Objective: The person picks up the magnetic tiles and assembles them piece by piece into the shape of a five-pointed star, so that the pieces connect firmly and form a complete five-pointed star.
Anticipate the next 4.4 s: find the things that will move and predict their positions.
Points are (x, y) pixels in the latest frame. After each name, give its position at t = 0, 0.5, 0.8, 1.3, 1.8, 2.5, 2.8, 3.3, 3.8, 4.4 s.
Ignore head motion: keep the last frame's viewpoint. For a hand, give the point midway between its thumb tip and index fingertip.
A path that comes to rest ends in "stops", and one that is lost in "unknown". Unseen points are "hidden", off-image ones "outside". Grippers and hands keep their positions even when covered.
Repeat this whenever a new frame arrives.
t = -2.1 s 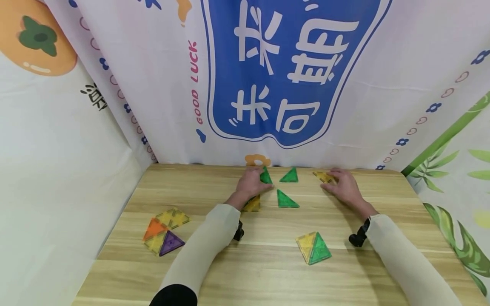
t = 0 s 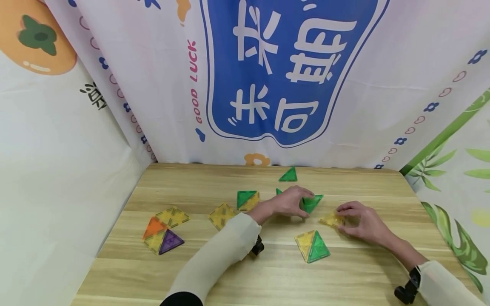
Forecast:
green triangular magnetic tile: (312, 203) (320, 212) stops
left hand: (305, 207) (313, 215) (313, 217) (315, 219) (299, 204) (274, 199) (274, 199) (276, 200) (273, 200) (269, 198)
right hand: (330, 221) (329, 228) (328, 229) (327, 228) (322, 207) (298, 185) (293, 180) (285, 177) (285, 179) (291, 183)

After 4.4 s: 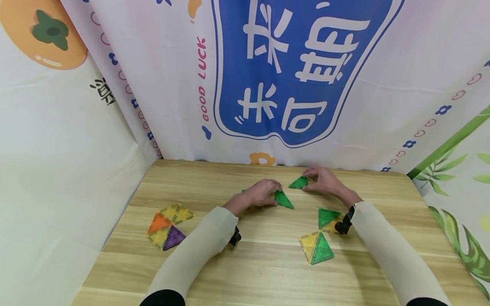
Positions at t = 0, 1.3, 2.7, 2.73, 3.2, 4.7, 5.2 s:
green triangular magnetic tile: (299, 184) (295, 201) (291, 198) stops
left hand: (274, 198) (273, 197) (247, 195) (245, 195) (218, 199) (173, 218) (175, 223)
right hand: (296, 183) (291, 201) (275, 214) (273, 216) (245, 245) (175, 267) (176, 270)

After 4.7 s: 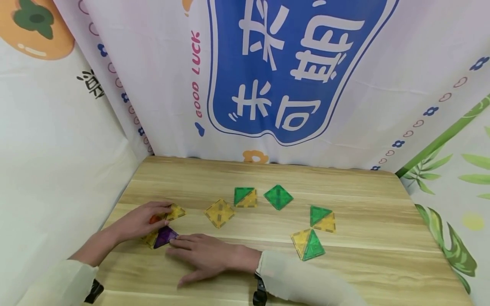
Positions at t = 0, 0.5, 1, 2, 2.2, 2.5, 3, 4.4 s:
orange, yellow and purple five-tile assembly: (165, 228) (167, 233) (175, 244) (236, 254) (248, 252) (260, 242) stops
left hand: (165, 216) (167, 221) (178, 232) (217, 248) (222, 247) (230, 246) (237, 234) (242, 237)
right hand: (166, 266) (168, 269) (179, 281) (249, 278) (259, 264) (264, 244) (264, 234) (261, 240)

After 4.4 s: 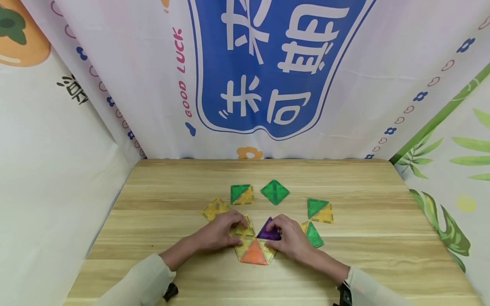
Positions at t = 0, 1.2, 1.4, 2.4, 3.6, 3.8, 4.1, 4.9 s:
yellow and green two-tile square: (312, 234) (312, 234) (312, 234) (312, 234) (312, 234) (312, 234) (305, 240) (301, 241)
left hand: (239, 235) (238, 232) (241, 233) (245, 236) (277, 220) (285, 222) (290, 226) (292, 231)
right hand: (259, 237) (261, 234) (259, 234) (253, 233) (295, 229) (304, 232) (307, 238) (300, 241)

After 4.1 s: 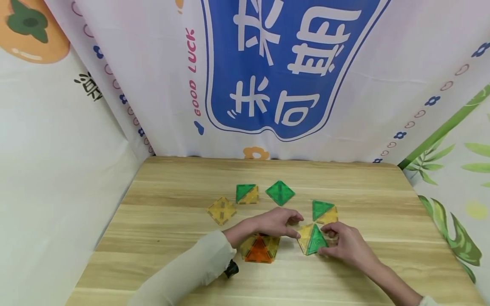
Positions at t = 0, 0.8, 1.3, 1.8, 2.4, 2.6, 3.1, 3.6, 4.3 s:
orange, yellow and purple five-tile assembly: (260, 245) (260, 245) (260, 245) (260, 245) (260, 245) (260, 245) (260, 245) (262, 240) (269, 240)
yellow and green two-tile square: (312, 239) (310, 239) (306, 238) (293, 230) (273, 221) (273, 221) (273, 222) (274, 223) (285, 234)
left hand: (295, 227) (296, 232) (293, 230) (284, 220) (263, 211) (263, 212) (262, 215) (253, 229) (259, 232)
right hand: (312, 240) (305, 242) (304, 243) (295, 231) (274, 222) (273, 222) (274, 221) (270, 221) (286, 233)

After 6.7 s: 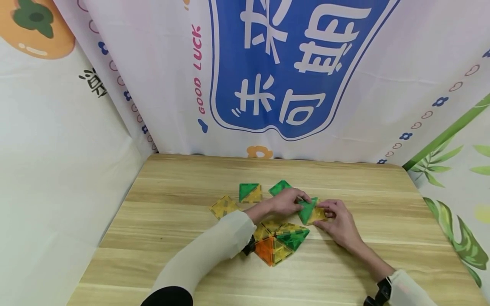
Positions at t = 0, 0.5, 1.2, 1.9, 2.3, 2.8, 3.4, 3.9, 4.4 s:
green triangular magnetic tile: (306, 210) (300, 203) (274, 207) (268, 216) (267, 220) (267, 222) (284, 221) (292, 222) (292, 222)
yellow triangular magnetic tile: (318, 214) (311, 207) (284, 208) (278, 217) (275, 220) (276, 223) (293, 228) (299, 230) (299, 230)
yellow and green two-tile square: (291, 235) (291, 235) (291, 235) (291, 235) (291, 235) (291, 239) (293, 251) stops
left hand: (301, 205) (294, 198) (266, 203) (260, 213) (256, 221) (258, 233) (269, 230) (271, 213) (270, 190)
right hand: (309, 214) (305, 204) (279, 205) (273, 213) (271, 215) (267, 219) (287, 223) (291, 206) (283, 192)

